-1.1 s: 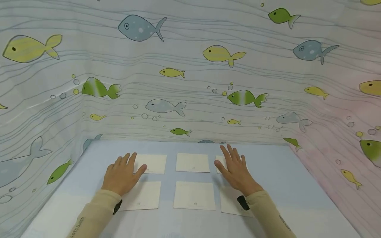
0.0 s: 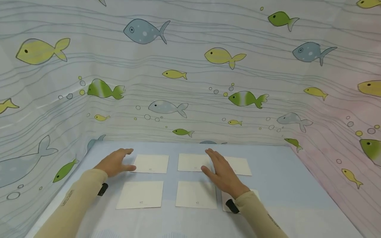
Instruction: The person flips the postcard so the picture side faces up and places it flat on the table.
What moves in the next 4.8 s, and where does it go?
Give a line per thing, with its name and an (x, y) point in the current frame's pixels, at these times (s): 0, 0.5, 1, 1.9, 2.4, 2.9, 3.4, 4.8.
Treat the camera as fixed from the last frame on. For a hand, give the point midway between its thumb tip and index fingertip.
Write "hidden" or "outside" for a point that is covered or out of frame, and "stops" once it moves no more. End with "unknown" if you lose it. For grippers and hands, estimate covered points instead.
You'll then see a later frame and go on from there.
right hand: (200, 159) (188, 159) (174, 156) (160, 161) (160, 164) (160, 164) (159, 161) (161, 154)

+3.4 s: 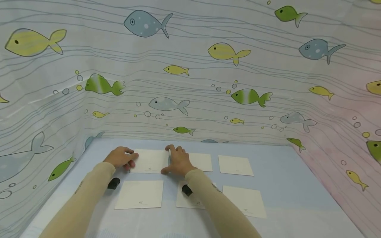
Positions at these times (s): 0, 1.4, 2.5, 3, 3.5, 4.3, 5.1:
left hand: (130, 155) (131, 152) (131, 153) (130, 163) (130, 172) (132, 168) (133, 166)
right hand: (159, 160) (162, 153) (159, 155) (158, 166) (158, 174) (159, 169) (161, 168)

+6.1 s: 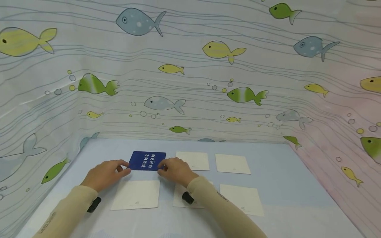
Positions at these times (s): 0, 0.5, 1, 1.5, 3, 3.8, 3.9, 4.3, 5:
pink postcard with red Chinese text and a white back: (136, 194) (136, 194) (136, 194) (136, 195) (137, 193) (137, 193) (137, 192) (137, 190) (138, 186)
left hand: (125, 170) (118, 189) (120, 192) (121, 192) (117, 187) (115, 183) (116, 182) (117, 180) (115, 179)
right hand: (154, 172) (154, 179) (154, 189) (153, 191) (154, 185) (152, 190) (153, 189) (152, 187) (151, 181)

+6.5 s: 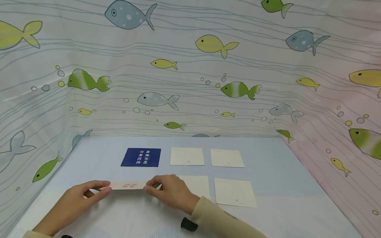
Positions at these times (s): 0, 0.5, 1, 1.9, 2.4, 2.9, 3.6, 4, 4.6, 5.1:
pink postcard with red Chinese text and a white back: (127, 186) (129, 192) (131, 195) (132, 188) (132, 188) (132, 189) (136, 188) stops
left hand: (105, 186) (108, 201) (110, 203) (112, 195) (112, 196) (113, 194) (124, 180) (147, 169) (170, 155) (174, 154)
right hand: (140, 190) (141, 203) (142, 205) (143, 197) (145, 195) (145, 195) (177, 176) (196, 169) (206, 167) (206, 154)

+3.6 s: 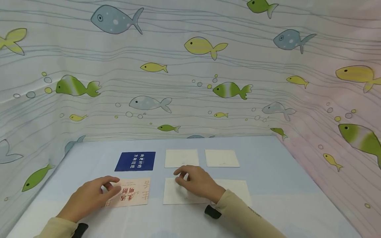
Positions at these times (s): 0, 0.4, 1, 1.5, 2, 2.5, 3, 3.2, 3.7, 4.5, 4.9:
left hand: (117, 186) (141, 174) (164, 158) (169, 157) (168, 157) (168, 156) (168, 157) (168, 156) (164, 150) stops
right hand: (171, 179) (190, 172) (201, 169) (200, 156) (194, 152) (193, 154) (193, 154) (193, 154) (193, 153) (194, 151) (194, 148)

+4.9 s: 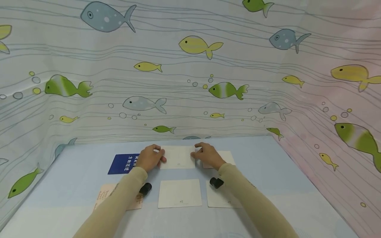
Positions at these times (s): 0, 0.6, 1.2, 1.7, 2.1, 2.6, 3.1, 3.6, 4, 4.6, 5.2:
red MONEY postcard with a white back: (178, 157) (178, 157) (178, 155) (178, 153) (178, 155) (178, 161) (177, 166) (177, 166) (177, 163) stops
left hand: (158, 151) (160, 151) (160, 148) (160, 148) (161, 154) (160, 164) (160, 173) (161, 173) (161, 171) (161, 167) (161, 167)
right hand: (189, 152) (190, 153) (189, 150) (188, 150) (188, 154) (188, 163) (188, 173) (188, 173) (188, 170) stops

